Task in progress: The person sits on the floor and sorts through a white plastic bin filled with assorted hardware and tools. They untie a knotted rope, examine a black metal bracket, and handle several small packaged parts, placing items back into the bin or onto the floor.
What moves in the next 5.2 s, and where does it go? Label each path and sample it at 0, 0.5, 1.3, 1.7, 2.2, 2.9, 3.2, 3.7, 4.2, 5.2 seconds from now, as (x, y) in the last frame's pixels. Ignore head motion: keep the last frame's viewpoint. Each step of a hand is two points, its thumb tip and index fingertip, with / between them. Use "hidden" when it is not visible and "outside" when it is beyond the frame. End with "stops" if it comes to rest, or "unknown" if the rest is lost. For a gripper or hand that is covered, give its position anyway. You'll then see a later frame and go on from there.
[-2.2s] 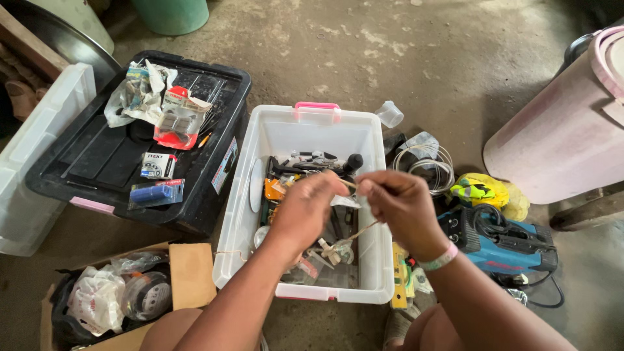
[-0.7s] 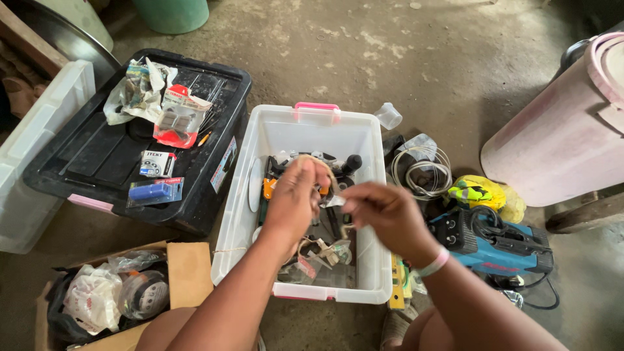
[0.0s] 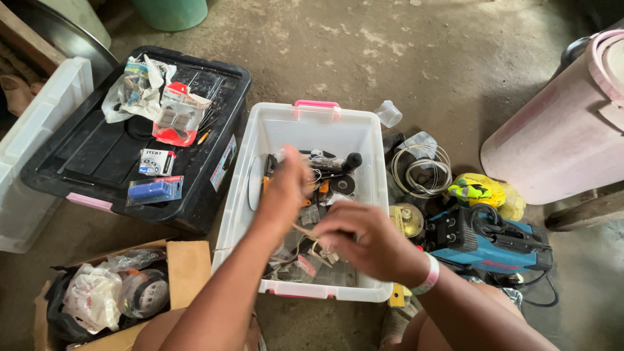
tan knotted rope: (302, 228) (346, 205) (297, 187) (294, 223) (342, 200) (303, 201) (289, 196) (338, 195) (327, 191) (316, 192)
left hand: (287, 150)/(303, 184) (358, 210)/(345, 236) (274, 149)/(297, 166) (260, 144)/(274, 171) (355, 201)/(344, 227) (239, 138)/(263, 163) (179, 137)/(194, 147) (317, 191)/(310, 173) (321, 187)/(308, 189) (322, 200)/(322, 201)
right hand: (320, 239)/(315, 236) (363, 188)/(367, 188) (326, 216)/(320, 205) (326, 248)/(321, 246) (352, 193)/(357, 197) (338, 232)/(338, 236) (356, 238)/(332, 232) (372, 183)/(362, 182) (368, 193)/(360, 193) (338, 196)/(334, 196)

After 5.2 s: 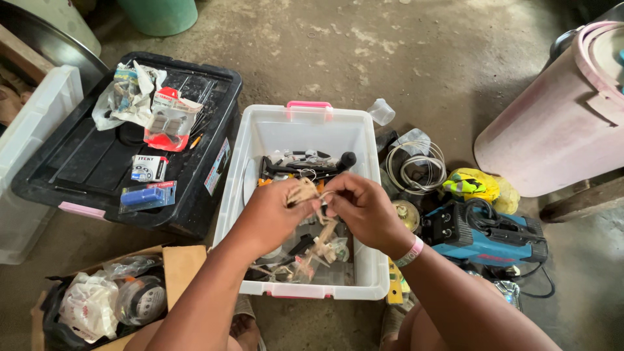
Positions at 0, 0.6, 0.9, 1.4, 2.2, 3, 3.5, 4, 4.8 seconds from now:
tan knotted rope: (307, 195) (283, 179) (282, 177) (291, 193) (296, 196) (290, 189) (305, 192) (306, 189) (277, 180)
left hand: (313, 203)/(314, 203) (272, 167)/(276, 176) (230, 155)/(236, 162) (304, 188)/(311, 190) (303, 189)/(303, 190) (288, 178)/(287, 190) (321, 201)/(316, 198) (320, 197)/(314, 195) (240, 157)/(247, 169)
right hand: (329, 198)/(326, 198) (342, 215)/(337, 213) (373, 203)/(370, 201) (315, 214)/(302, 208) (340, 183)/(338, 185) (346, 188)/(341, 184) (329, 199)/(326, 198) (331, 197)/(327, 191) (353, 217)/(348, 222)

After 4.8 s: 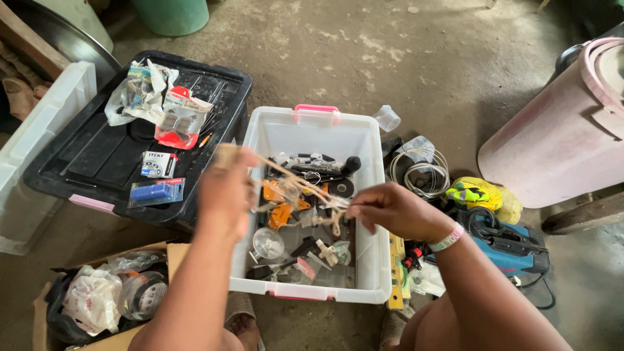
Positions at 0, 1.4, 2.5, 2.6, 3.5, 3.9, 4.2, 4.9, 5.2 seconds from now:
tan knotted rope: (283, 177) (309, 191) (309, 213) (294, 211) (283, 202) (284, 193) (282, 189) (303, 202) (315, 203)
left hand: (248, 154)/(254, 166) (329, 203)/(322, 166) (289, 221)/(287, 219) (271, 219)/(270, 217) (279, 208)/(276, 205) (298, 199)/(300, 216) (296, 190)/(300, 210) (307, 190)/(310, 205) (325, 215)/(315, 230)
right hand: (356, 216)/(351, 222) (397, 164)/(387, 173) (491, 139)/(489, 134) (519, 144)/(514, 139) (477, 143)/(478, 148) (363, 176)/(348, 167) (353, 178)/(345, 175) (357, 165)/(352, 175) (359, 162)/(353, 173)

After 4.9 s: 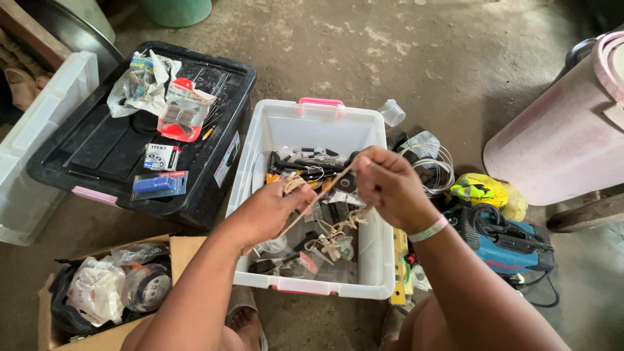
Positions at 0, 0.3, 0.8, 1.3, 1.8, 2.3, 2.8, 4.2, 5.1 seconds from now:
tan knotted rope: (307, 200) (319, 201) (311, 177) (287, 175) (304, 182) (315, 195) (296, 176) (279, 184) (315, 207)
left hand: (312, 187)/(314, 202) (329, 213)/(319, 227) (328, 171)/(328, 184) (266, 137)/(278, 151) (315, 169)/(311, 176) (318, 214)/(316, 211) (309, 175)/(312, 196) (258, 144)/(275, 166) (317, 175)/(319, 191)
right hand: (362, 163)/(357, 173) (364, 160)/(359, 171) (329, 188)/(324, 181) (330, 209)/(318, 208) (330, 201)/(327, 199) (355, 175)/(348, 174) (345, 199)/(341, 199) (315, 227)/(307, 211) (328, 205)/(322, 184)

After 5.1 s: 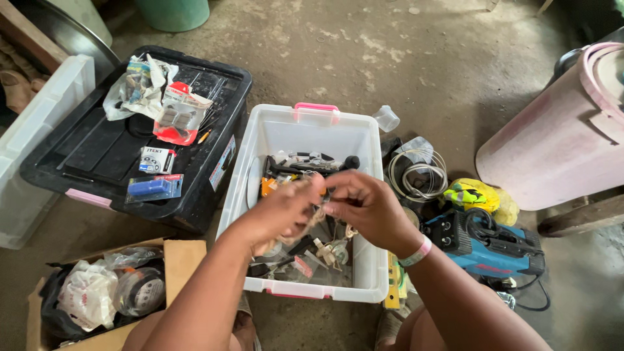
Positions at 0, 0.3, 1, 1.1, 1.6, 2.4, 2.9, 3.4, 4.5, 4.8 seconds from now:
tan knotted rope: (312, 210) (323, 213) (322, 210) (325, 208) (334, 195) (287, 178) (328, 203) (331, 205) (321, 187) (315, 181)
left hand: (314, 178)/(316, 194) (337, 239)/(340, 227) (333, 232)/(327, 186) (337, 224)/(339, 208) (357, 217)/(345, 199) (271, 147)/(288, 170) (345, 230)/(342, 217) (344, 226)/(351, 226) (332, 190)/(328, 214) (328, 183)/(328, 194)
right hand: (325, 208)/(319, 187) (324, 223)/(316, 210) (324, 213)/(323, 209) (330, 210)/(325, 207) (351, 183)/(344, 177) (320, 205)/(315, 214) (329, 219)/(333, 207) (348, 195)/(340, 194) (350, 196)/(348, 193) (348, 197)/(346, 192)

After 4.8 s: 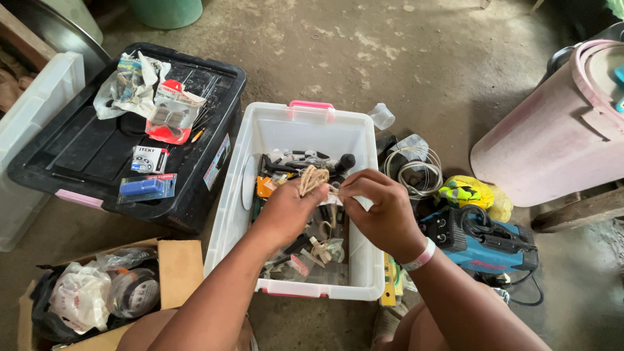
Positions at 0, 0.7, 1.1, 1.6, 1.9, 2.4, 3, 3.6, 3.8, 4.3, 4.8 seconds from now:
tan knotted rope: (313, 182) (305, 182) (310, 186) (311, 185) (309, 182) (308, 180) (321, 187) (315, 187) (306, 182) (248, 175) (330, 212)
left hand: (326, 185)/(326, 196) (316, 193)/(315, 192) (320, 199)/(321, 190) (320, 194)/(319, 191) (321, 192)/(320, 195) (326, 193)/(328, 197) (332, 201)/(336, 210) (340, 197)/(342, 206) (335, 188)/(338, 195) (247, 147)/(264, 157) (351, 233)/(339, 249)
right hand: (347, 199)/(344, 194) (338, 198)/(332, 192) (345, 201)/(338, 198) (332, 207)/(333, 196) (333, 199)/(333, 191) (336, 196)/(335, 186) (341, 199)/(335, 179) (351, 196)/(340, 185) (343, 214)/(328, 180) (326, 220)/(325, 220) (332, 208)/(337, 209)

